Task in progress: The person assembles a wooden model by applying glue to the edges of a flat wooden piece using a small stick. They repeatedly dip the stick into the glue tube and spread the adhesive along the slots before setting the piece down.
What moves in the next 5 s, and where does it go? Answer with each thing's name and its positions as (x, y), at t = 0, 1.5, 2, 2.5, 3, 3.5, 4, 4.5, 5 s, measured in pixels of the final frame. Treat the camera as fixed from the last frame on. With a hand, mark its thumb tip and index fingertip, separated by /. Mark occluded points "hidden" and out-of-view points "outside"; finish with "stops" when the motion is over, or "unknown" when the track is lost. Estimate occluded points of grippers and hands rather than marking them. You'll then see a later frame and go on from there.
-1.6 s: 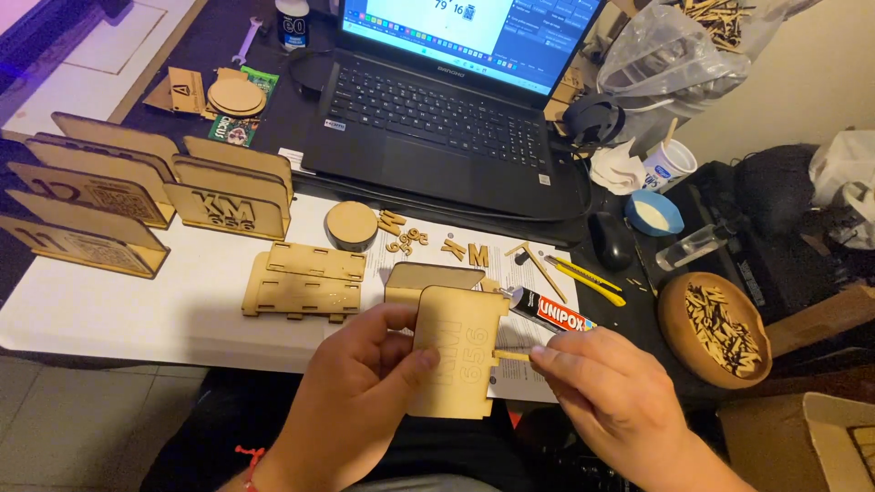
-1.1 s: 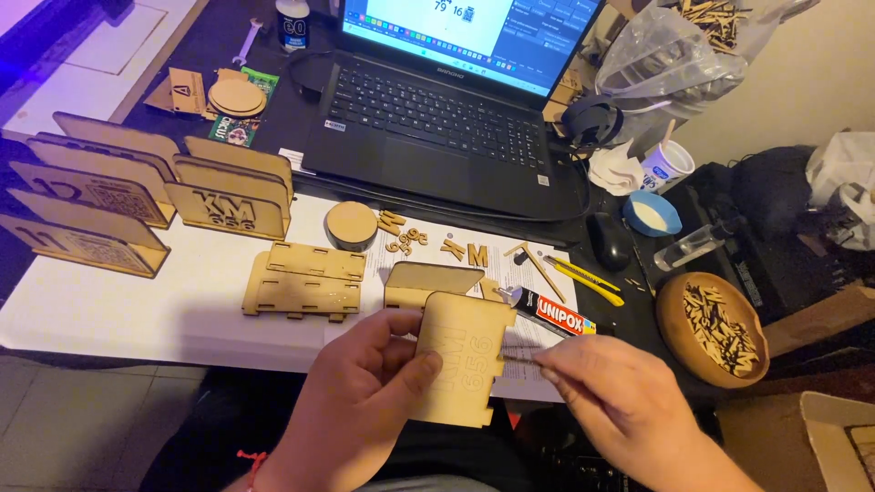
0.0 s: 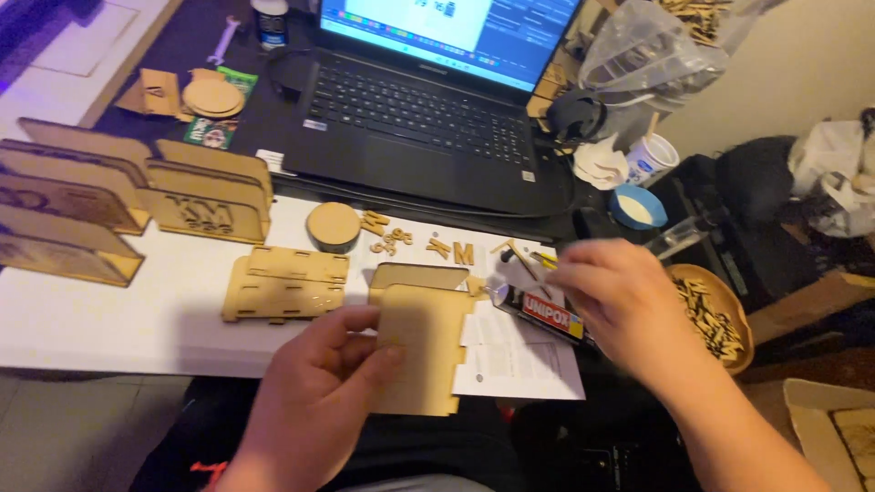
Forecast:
flat engraved wooden panel with tabs: (421, 350) (362, 352) (377, 356) (429, 372) (440, 374) (439, 374) (431, 361) (426, 353) (425, 353)
small wooden glue stick: (544, 280) (491, 273) (519, 252) (502, 326) (514, 325) (514, 332) (512, 374) (488, 405) (484, 411)
left hand: (397, 355)/(398, 326) (336, 361)/(339, 325) (353, 362)/(356, 331) (403, 372)/(415, 336) (415, 381)/(422, 340) (414, 378)/(422, 340) (406, 361)/(415, 334) (405, 355)/(412, 326) (403, 356)/(408, 328)
right hand: (565, 289)/(548, 279) (503, 266)/(490, 273) (533, 248)/(528, 256) (527, 331)/(524, 325) (536, 339)/(532, 329) (539, 344)/(531, 333) (534, 380)/(524, 371) (516, 419)/(506, 406) (511, 424)/(498, 409)

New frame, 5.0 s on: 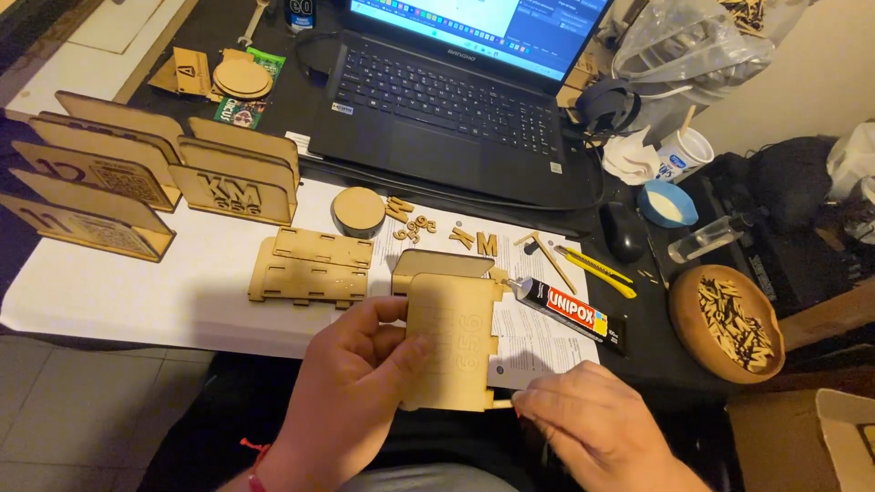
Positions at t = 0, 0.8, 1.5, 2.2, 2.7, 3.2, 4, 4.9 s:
flat engraved wooden panel with tabs: (450, 342) (456, 347) (461, 350) (454, 343) (440, 339) (352, 319) (348, 327) (354, 328)
small wooden glue stick: (507, 403) (508, 409) (510, 416) (506, 413) (518, 322) (526, 260) (522, 285) (519, 284)
left hand: (429, 343)/(433, 315) (434, 348)/(440, 323) (436, 355)/(447, 322) (431, 343)/(436, 314) (415, 338)/(419, 307) (321, 327)/(322, 287) (320, 335)/(318, 295) (326, 337)/(323, 298)
right hand: (535, 417)/(522, 402) (535, 417)/(518, 411) (536, 424)/(521, 415) (540, 419)/(522, 401) (581, 333)/(574, 329) (544, 264)/(539, 260) (539, 307)/(540, 308) (530, 303)/(532, 306)

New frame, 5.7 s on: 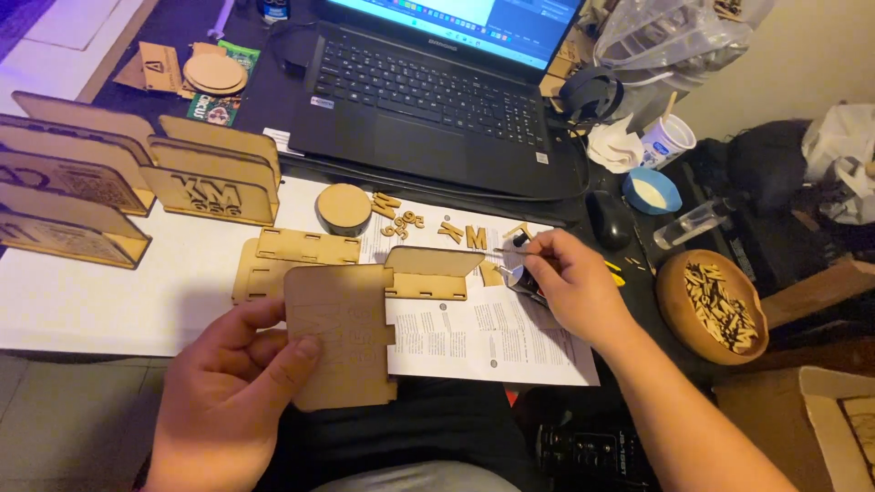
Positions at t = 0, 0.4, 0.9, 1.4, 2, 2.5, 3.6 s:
flat engraved wooden panel with tabs: (339, 338) (374, 342) (369, 334) (398, 354) (482, 365) (477, 369) (474, 363)
small wooden glue stick: (511, 251) (519, 255) (529, 258) (514, 270) (503, 276) (499, 269) (494, 261)
left hand: (309, 345)/(306, 304) (346, 348)/(347, 309) (340, 340)/(341, 308) (375, 353)/(377, 316) (460, 362)/(473, 343) (460, 362)/(475, 341) (455, 357)/(471, 336)
right hand: (531, 259)/(530, 260) (537, 265)/(536, 270) (553, 262)/(546, 261) (526, 264)/(520, 264) (526, 267)/(512, 271) (528, 266)/(510, 265) (525, 260)/(509, 259)

